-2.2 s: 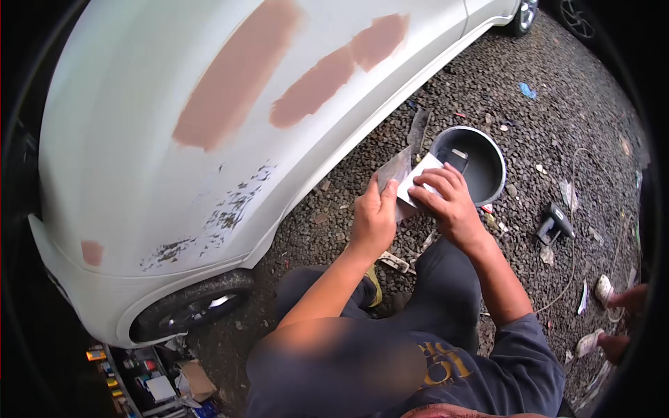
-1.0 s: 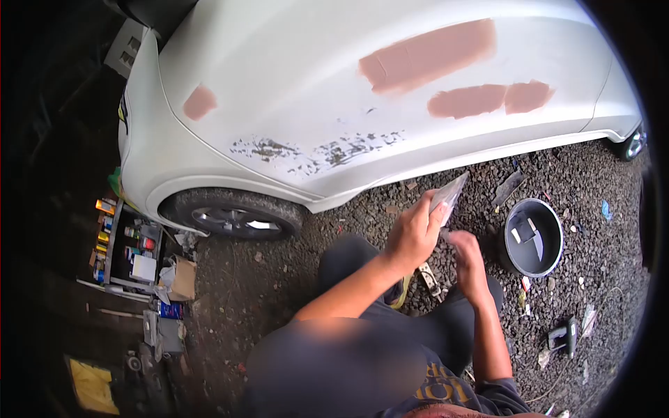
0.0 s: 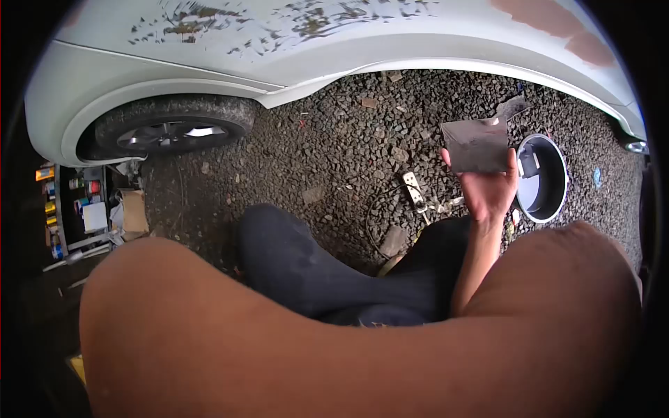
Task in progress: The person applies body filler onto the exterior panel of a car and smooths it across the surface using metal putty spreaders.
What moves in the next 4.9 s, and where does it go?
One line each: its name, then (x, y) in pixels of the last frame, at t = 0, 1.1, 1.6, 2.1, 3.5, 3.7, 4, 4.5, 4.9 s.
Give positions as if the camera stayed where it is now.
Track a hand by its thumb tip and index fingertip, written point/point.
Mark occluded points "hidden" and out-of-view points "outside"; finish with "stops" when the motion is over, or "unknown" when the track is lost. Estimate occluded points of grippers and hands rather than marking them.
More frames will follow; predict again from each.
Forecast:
metal putty spreader: (476, 145) (488, 142) (381, 144) (214, 70) (204, 46) (202, 43) (193, 21) (164, 7) (189, 20)
right hand: (516, 151)/(491, 122) (527, 166)/(508, 130) (387, 168)/(416, 132) (213, 100)/(200, 67) unknown

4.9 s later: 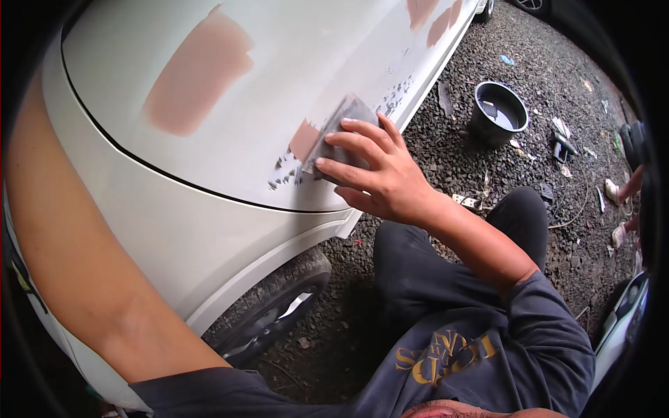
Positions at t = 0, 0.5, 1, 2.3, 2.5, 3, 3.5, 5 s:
metal putty spreader: hidden hidden hidden hidden hidden (411, 167) (408, 159) (435, 202)
metal putty spreader: (344, 140) (327, 152) (331, 164) (360, 154) (407, 155) (463, 176) (456, 189) (357, 162)
right hand: (342, 190)/(321, 169) (323, 197)/(300, 180) (330, 205)/(306, 190) (362, 185)/(346, 175) (402, 181)/(393, 153) (467, 214)/(454, 187) (462, 211)/(453, 188) (354, 197)/(337, 172)

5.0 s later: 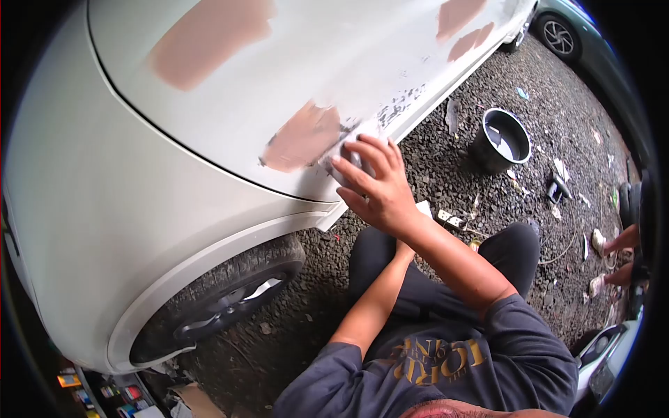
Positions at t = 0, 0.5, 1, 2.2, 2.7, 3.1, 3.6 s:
metal putty spreader: (421, 213) (418, 211) (419, 231) (418, 211) (419, 217) (419, 222) (419, 228)
metal putty spreader: (352, 157) (314, 147) (357, 154) (352, 165) (310, 139) (337, 161) (398, 169)
left hand: (426, 217)/(424, 212) (429, 216)/(426, 209) (410, 215)/(408, 212) (419, 211)/(417, 204) (409, 204)/(418, 194) (418, 215)/(413, 208) (412, 218)/(411, 214)
right hand: (343, 191)/(331, 162) (313, 193)/(286, 173) (354, 186)/(333, 176) (342, 199)/(323, 179) (303, 185)/(279, 161) (334, 194)/(309, 183) (390, 191)/(389, 166)

